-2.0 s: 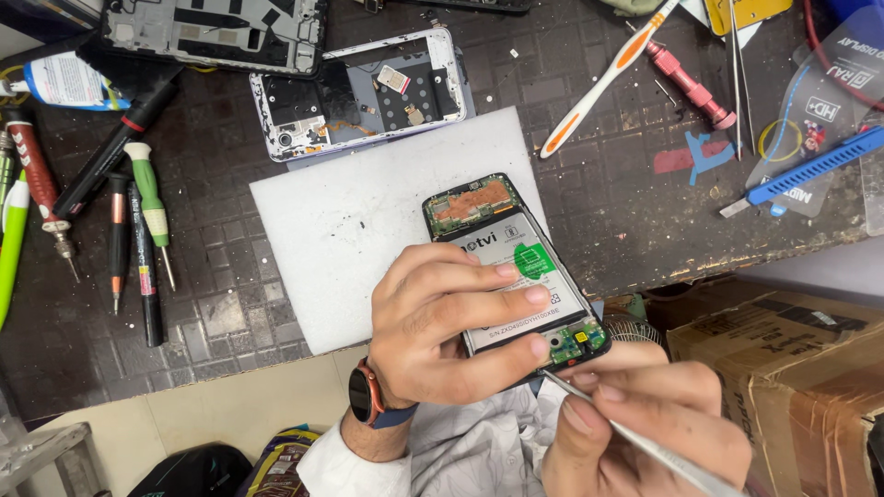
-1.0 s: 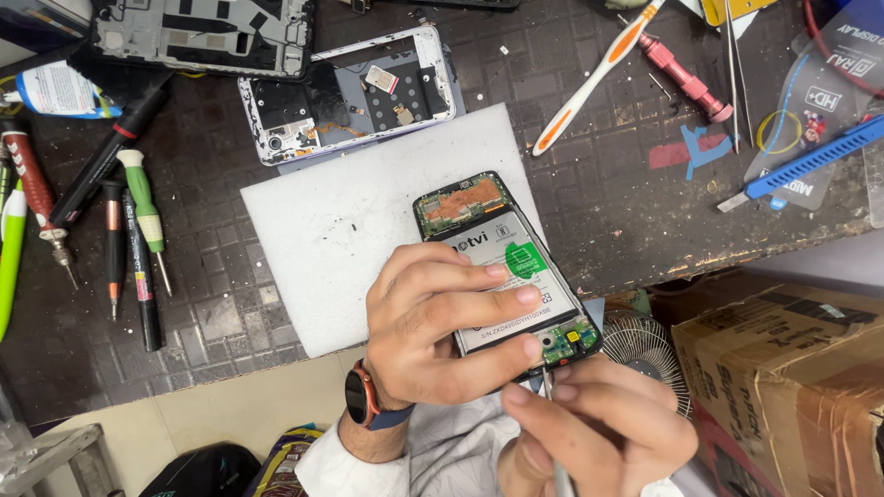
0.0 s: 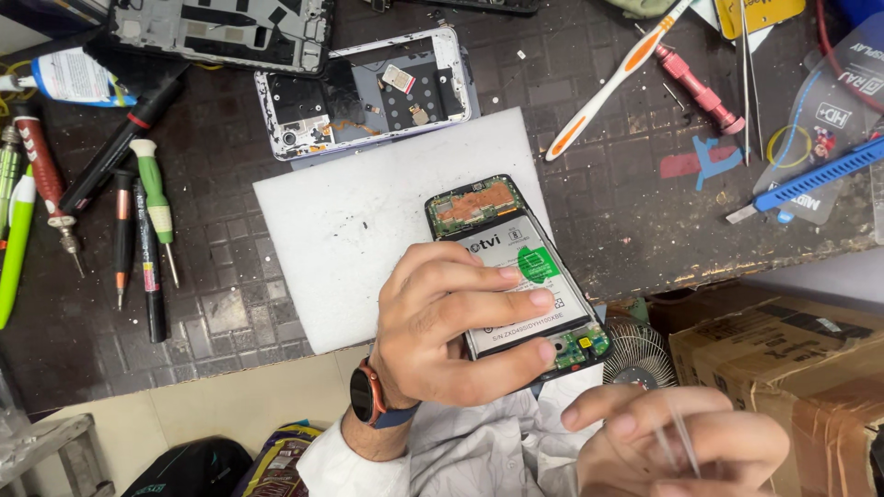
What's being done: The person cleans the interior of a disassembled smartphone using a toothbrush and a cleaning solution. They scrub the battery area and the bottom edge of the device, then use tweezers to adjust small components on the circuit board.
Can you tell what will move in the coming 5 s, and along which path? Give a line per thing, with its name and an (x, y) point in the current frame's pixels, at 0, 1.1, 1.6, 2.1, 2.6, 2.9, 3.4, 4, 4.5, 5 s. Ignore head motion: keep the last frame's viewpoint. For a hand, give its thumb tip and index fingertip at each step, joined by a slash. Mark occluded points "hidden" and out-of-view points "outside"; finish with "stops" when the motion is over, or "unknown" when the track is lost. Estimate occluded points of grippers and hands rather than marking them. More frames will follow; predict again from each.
metal tweezers: (677, 442) (662, 467) (657, 465) (644, 449) (637, 452) (626, 455) (615, 449) (614, 445) (632, 455) (638, 441)
right hand: (675, 490)/(672, 459) (644, 450)/(664, 429) (615, 445)/(643, 416) (602, 424)/(638, 401) (581, 415)/(608, 391) (579, 404)/(601, 391) (573, 412)/(581, 388) (569, 408)/(579, 389) (603, 433)/(629, 413) (587, 403)/(610, 384)

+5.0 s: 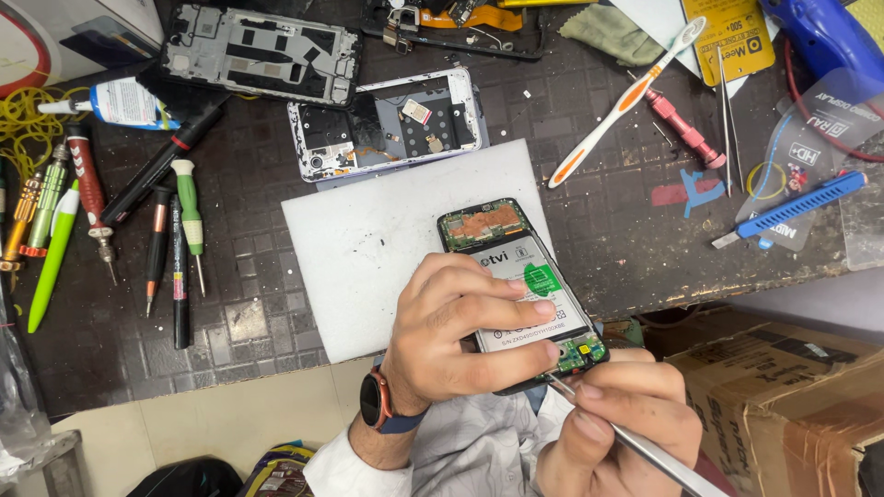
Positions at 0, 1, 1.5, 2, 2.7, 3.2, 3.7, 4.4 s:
metal tweezers: (635, 442) (572, 410) (618, 447) (660, 439) (631, 446) (683, 443) (689, 442) (737, 406)
right hand: (589, 406)/(609, 390) (542, 389)/(532, 402) (603, 431)/(638, 415) (631, 432)/(647, 403) (597, 425)/(604, 404) (641, 416)/(656, 393) (623, 411)/(683, 395) (667, 364)/(693, 369)

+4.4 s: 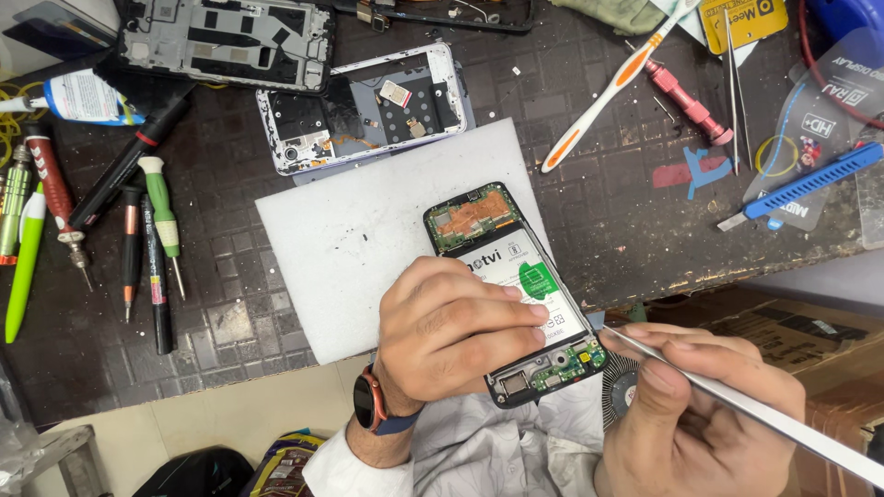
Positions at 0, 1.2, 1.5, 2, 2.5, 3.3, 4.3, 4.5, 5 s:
metal tweezers: (739, 400) (519, 424) (504, 404) (500, 397) (502, 390) (472, 411) (579, 482) (623, 463) (655, 442)
left hand: (545, 343)/(535, 334) (537, 336)/(527, 269) (542, 345)/(523, 269) (542, 342)/(520, 260) (546, 353)/(514, 262) (535, 366)/(512, 256) (531, 323)/(516, 299) (519, 333)/(511, 334) (519, 354)/(514, 336)
right hand: (663, 357)/(692, 360) (509, 435)/(543, 367) (504, 437)/(522, 377) (503, 432)/(518, 372) (508, 429)/(520, 366) (482, 450)/(488, 393) (610, 491)/(616, 458) (607, 463)/(667, 447) (648, 410)/(694, 423)

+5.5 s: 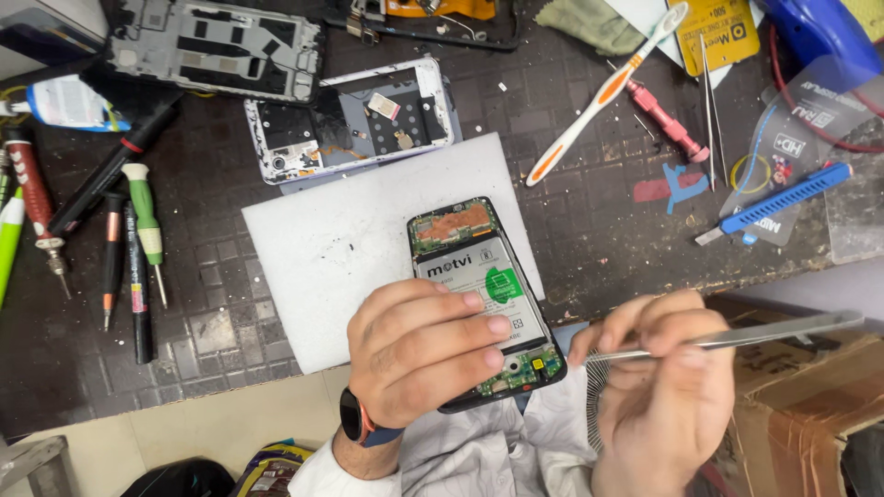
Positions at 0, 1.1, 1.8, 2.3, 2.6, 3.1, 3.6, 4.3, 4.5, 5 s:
opened black smartphone with battery: (479, 302) (466, 320) (457, 346) (467, 328) (463, 324) (478, 283) (520, 301) stops
metal tweezers: (725, 340) (551, 257) (585, 250) (532, 261) (542, 252) (561, 265) (582, 276) (675, 298) (794, 370) (695, 437)
white foam pad: (395, 251) (395, 251) (437, 272) (393, 264) (412, 255) (436, 254) (462, 247) (454, 250) stops
white and orange toothbrush: (605, 95) (605, 95) (605, 95) (605, 95) (605, 95) (605, 95) (633, 75) stops
left hand: (498, 348)/(492, 349) (492, 384)/(472, 381) (482, 405)/(453, 408) (487, 374)/(462, 378) (483, 365)/(459, 375) (495, 305)/(477, 314) (554, 348)/(550, 340) (545, 339)/(531, 312) stops
right hand: (705, 347)/(661, 360) (520, 302)/(550, 250) (542, 283)/(583, 263) (514, 283)/(506, 217) (519, 289)/(533, 220) (556, 286)/(545, 232) (573, 295)/(567, 241) (668, 294)/(655, 271) (756, 361)/(739, 339) (836, 474)/(806, 427)

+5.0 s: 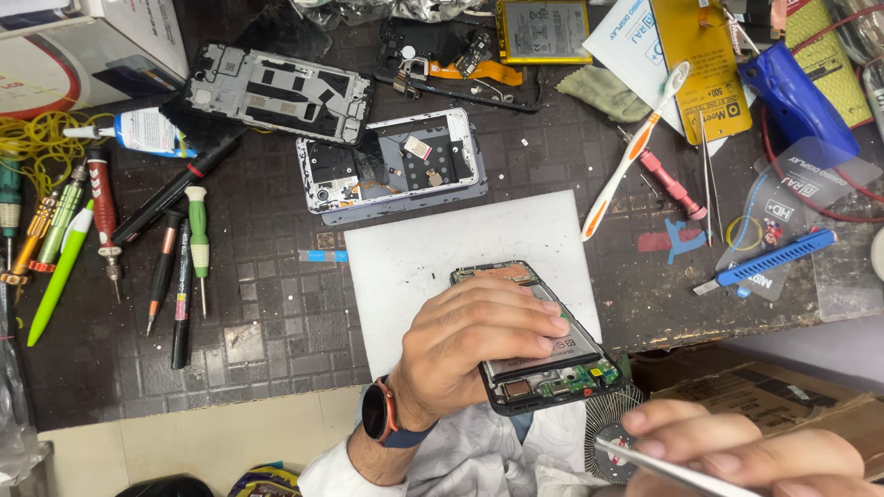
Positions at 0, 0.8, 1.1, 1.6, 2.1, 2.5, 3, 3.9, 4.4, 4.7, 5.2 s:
metal tweezers: (684, 472) (658, 448) (662, 440) (667, 439) (685, 437) (682, 437) (643, 441) (652, 443) (647, 441) (689, 439) (670, 445)
right hand: outside/(783, 466) (657, 468)/(728, 452) (661, 459)/(698, 428) (660, 429)/(685, 421) (676, 426)/(703, 422) (688, 409)/(725, 418) (624, 445)/(668, 447) (643, 451)/(672, 437) (631, 441)/(662, 422) (688, 421)/(669, 416) (679, 445)/(705, 431)

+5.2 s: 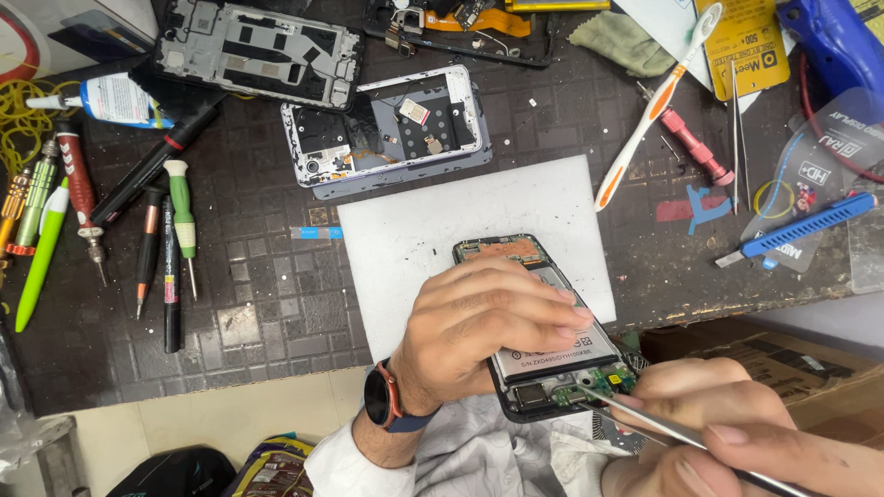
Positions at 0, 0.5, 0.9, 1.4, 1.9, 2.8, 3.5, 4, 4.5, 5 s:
metal tweezers: (688, 438) (634, 443) (617, 447) (628, 447) (634, 440) (634, 436) (631, 444) (661, 473) (660, 456) (657, 452)
left hand: (572, 360)/(558, 342) (570, 355)/(557, 334) (567, 356)/(566, 339) (564, 348)/(566, 340) (562, 352)/(562, 342) (561, 349)/(565, 339) stops
right hand: (697, 438)/(726, 424) (634, 469)/(663, 441) (647, 478)/(636, 438) (636, 454)/(636, 425) (610, 449)/(664, 449) (642, 456)/(677, 454) (604, 404)/(636, 424) (696, 471)/(721, 469) (657, 458)/(702, 454) (668, 444)/(712, 447)

